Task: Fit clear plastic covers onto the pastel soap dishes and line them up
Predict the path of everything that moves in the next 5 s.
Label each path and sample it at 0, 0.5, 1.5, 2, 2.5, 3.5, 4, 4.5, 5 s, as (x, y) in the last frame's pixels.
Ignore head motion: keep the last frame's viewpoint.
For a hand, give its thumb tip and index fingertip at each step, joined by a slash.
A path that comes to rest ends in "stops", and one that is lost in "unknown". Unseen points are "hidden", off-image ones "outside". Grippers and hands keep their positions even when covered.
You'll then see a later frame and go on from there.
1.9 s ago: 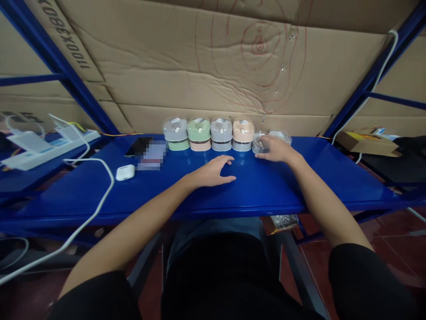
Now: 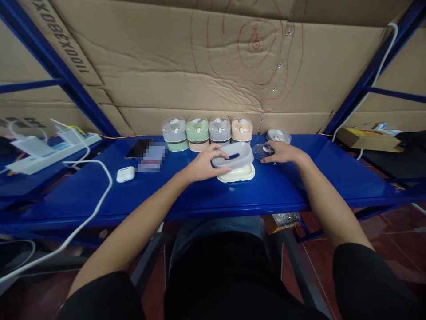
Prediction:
gray soap dish: (234, 156) (239, 168) (275, 121) (279, 130) stops
peach soap dish: (242, 131) (242, 131) (242, 131) (242, 131) (240, 131) (234, 166) (235, 164) (220, 152) (237, 170)
clear plastic cover: (264, 151) (260, 146) (276, 116) (279, 126) stops
clear plastic cover: (242, 124) (242, 124) (242, 124) (242, 124) (241, 125) (234, 162) (258, 143) (260, 153) (258, 143)
cream soap dish base: hidden hidden hidden hidden hidden hidden (234, 175) (234, 175) (239, 182)
left hand: (230, 170)/(229, 160) (235, 185)/(234, 153) (232, 167)/(225, 144) (232, 170)/(228, 148) (232, 170)/(228, 152) (234, 182)/(232, 149) (230, 171)/(233, 166) (220, 162)/(213, 161) (231, 184)/(237, 164)
right hand: (260, 163)/(263, 148) (253, 161)/(253, 140) (269, 133)/(280, 112) (271, 129)/(293, 123) (241, 150)/(238, 126) (236, 184)/(226, 152) (252, 148)/(257, 145) (258, 166)/(258, 148) (251, 157)/(253, 138)

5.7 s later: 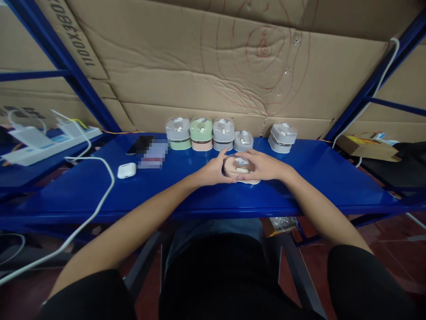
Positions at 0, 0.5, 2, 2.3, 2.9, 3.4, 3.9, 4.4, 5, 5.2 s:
peach soap dish: (240, 169) (242, 168) (261, 141) stops
gray soap dish: (243, 142) (243, 142) (237, 161) (231, 165) (234, 166) (223, 153) (236, 169) (236, 168) (245, 139) (261, 128)
clear plastic cover: (240, 164) (242, 164) (261, 136) (262, 136) (262, 136) (262, 136) (262, 136) (262, 136) hidden hidden
clear plastic cover: (244, 137) (244, 137) (237, 157) (231, 161) (252, 149) (253, 156) (249, 142) (236, 165) (246, 135) (261, 124)
left hand: (237, 183)/(232, 148) (237, 181)/(235, 150) (238, 173)/(234, 154) (227, 179)/(231, 147) (226, 172)/(229, 168) (220, 161)/(215, 159) (230, 182)/(232, 162) (233, 184)/(229, 149) (225, 159)/(217, 133) (227, 161)/(222, 141)
right hand: (237, 180)/(230, 157) (239, 178)/(236, 156) (256, 149)/(265, 140) (234, 160)/(236, 145) (249, 154)/(251, 148) (250, 164)/(254, 151) (246, 151)/(248, 137) (232, 181)/(228, 156) (243, 152)/(250, 128) (253, 132)/(270, 123)

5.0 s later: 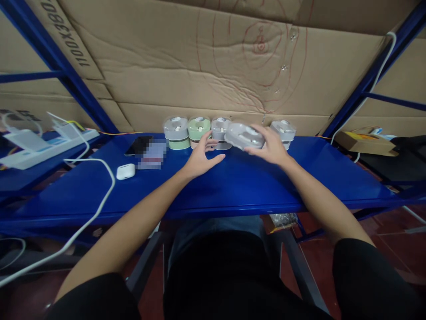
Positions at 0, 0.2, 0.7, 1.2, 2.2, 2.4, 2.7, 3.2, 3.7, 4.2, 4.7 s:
gray soap dish: (244, 138) (260, 126) (260, 131) stops
gray soap dish: (220, 129) (220, 129) (220, 129) (221, 130) (233, 166) (234, 167) (233, 168) (236, 161) (223, 152) (239, 169) (239, 170)
clear plastic cover: (244, 133) (260, 121) (260, 125) (263, 126) stops
clear plastic cover: (220, 124) (220, 124) (220, 124) (221, 124) (233, 162) (234, 162) (245, 146) (253, 147) (255, 155) (251, 142) (240, 163)
cream soap dish base: hidden hidden hidden hidden hidden hidden hidden (236, 175) (236, 175) (242, 182) hidden
left hand: (225, 158)/(215, 132) (227, 160)/(221, 140) (228, 166)/(227, 148) (218, 151)/(217, 144) (231, 179)/(226, 149) (235, 185)/(232, 151) (233, 180)/(235, 157) (232, 172)/(234, 165) (223, 163)/(219, 158) (235, 185)/(237, 167) (237, 185)/(230, 145)
right hand: (243, 150)/(248, 126) (251, 130)/(268, 120) (246, 130)/(263, 126) (221, 144)/(216, 125) (240, 187)/(229, 154) (233, 183)/(226, 153) (248, 152)/(242, 143) (250, 151)/(253, 146) (252, 164)/(256, 152) (246, 154)/(250, 135) (239, 178)/(231, 154)

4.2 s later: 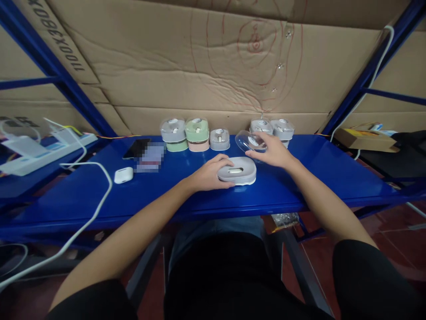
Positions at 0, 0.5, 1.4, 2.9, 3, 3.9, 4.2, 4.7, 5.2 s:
gray soap dish: (282, 131) (282, 131) (282, 131) hidden (261, 131) (257, 131) stops
gray soap dish: (284, 143) (284, 143) (284, 143) hidden (260, 144) (255, 144) stops
peach soap dish: (258, 143) (258, 143) (258, 143) hidden (240, 144) (235, 145) stops
gray soap dish: (261, 129) (261, 129) (261, 129) hidden (240, 132) (236, 131) stops
gray soap dish: (238, 170) (237, 171) (299, 166) hidden (277, 140) stops
gray soap dish: (220, 140) (220, 140) (221, 137) (236, 167) (236, 167) (230, 166) (230, 163) (208, 154) (230, 170)
clear plastic cover: (283, 125) (283, 125) (283, 125) hidden (262, 125) (257, 125) stops
clear plastic cover: (261, 124) (261, 124) (261, 124) hidden (240, 125) (236, 126) stops
clear plastic cover: (249, 141) (238, 163) (299, 161) hidden (278, 134) stops
clear plastic cover: (220, 134) (220, 134) (221, 132) (235, 163) (236, 163) (255, 152) (257, 157) stops
left hand: (235, 186)/(236, 168) (236, 185)/(228, 146) (233, 158)/(232, 138) (234, 183)/(237, 160) (234, 183)/(237, 160) (223, 179)/(230, 168) (225, 171)/(227, 168) (209, 161)/(202, 160) (224, 183)/(226, 170)
right hand: (245, 154)/(249, 135) (238, 178)/(230, 155) (293, 168)/(297, 154) unknown

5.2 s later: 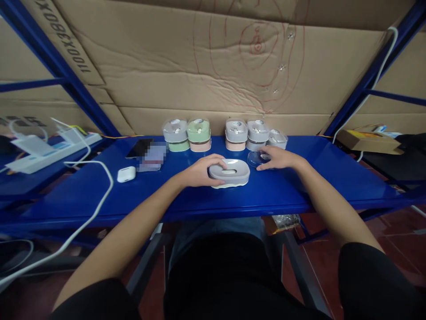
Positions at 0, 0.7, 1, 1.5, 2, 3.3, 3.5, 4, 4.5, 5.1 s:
gray soap dish: (230, 171) (236, 172) (234, 171) (234, 171) (283, 113) (278, 132) stops
green soap dish: (198, 131) (198, 131) (198, 131) (198, 131) (204, 131) (236, 170) (233, 171) (234, 166) (214, 154) (237, 170)
clear plastic cover: (258, 158) (237, 165) (234, 167) (234, 166) (285, 108) (279, 126) stops
clear plastic cover: (198, 124) (198, 124) (198, 124) (198, 124) (202, 123) (237, 163) (234, 166) (261, 152) (262, 157) (250, 151)
cream soap dish base: hidden hidden hidden hidden hidden hidden hidden (234, 174) (234, 174) (240, 182)
left hand: (224, 184)/(226, 171) (233, 189)/(227, 149) (233, 188)/(227, 150) (234, 187)/(228, 153) (214, 142)/(209, 122) (229, 178)/(243, 162) (232, 190)/(236, 156) (229, 176)/(233, 170) (214, 163)/(209, 160) (230, 184)/(236, 158)
right hand: (256, 170)/(253, 153) (234, 181)/(230, 156) (229, 183)/(224, 160) (236, 188)/(225, 158) (280, 121)/(286, 108) (239, 182)/(227, 152) (234, 186)/(227, 153) (255, 160)/(256, 151) (261, 169)/(257, 152) (246, 167)/(242, 142)

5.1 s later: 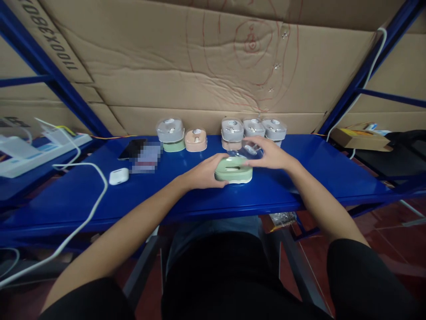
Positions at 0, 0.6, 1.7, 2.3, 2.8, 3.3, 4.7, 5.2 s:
gray soap dish: (254, 130) (254, 130) (254, 130) (239, 130) (219, 131) stops
gray soap dish: (252, 144) (252, 144) (252, 144) (238, 144) (219, 145) stops
peach soap dish: (232, 145) (232, 145) (232, 145) (218, 145) (197, 146) stops
gray soap dish: (232, 132) (232, 132) (232, 132) (217, 131) (195, 132) stops
gray soap dish: (275, 142) (275, 142) (275, 142) (259, 144) (240, 144) stops
gray soap dish: (274, 130) (274, 130) (274, 130) (261, 130) (241, 130) stops
green soap dish: (234, 170) (232, 168) (296, 138) (276, 140) (261, 140) stops
peach soap dish: (196, 140) (196, 140) (197, 141) (208, 157) (231, 166) (234, 169) (236, 172) (233, 169)
clear plastic cover: (254, 124) (254, 124) (254, 124) (239, 125) (219, 125) stops
clear plastic cover: (232, 125) (232, 125) (232, 125) (217, 125) (195, 126) stops
clear plastic cover: (275, 125) (275, 125) (275, 125) (261, 125) (241, 125) stops
clear plastic cover: (246, 150) (233, 164) (297, 133) (276, 135) (261, 134) stops
clear plastic cover: (196, 135) (196, 135) (197, 135) (207, 151) (231, 161) (235, 159) (252, 144) (234, 165)
left hand: (227, 183)/(232, 158) (230, 185)/(226, 147) (207, 154)/(201, 136) (216, 165)/(210, 149) (232, 178)/(231, 153) (230, 182)/(227, 144) (229, 185)/(237, 162) (232, 186)/(224, 147)
right hand: (242, 167)/(239, 142) (232, 180)/(226, 156) (289, 138)/(307, 134) (275, 134)/(280, 134) (264, 129)/(267, 129) (233, 174)/(228, 148) (245, 158)/(243, 135) (231, 183)/(226, 157)

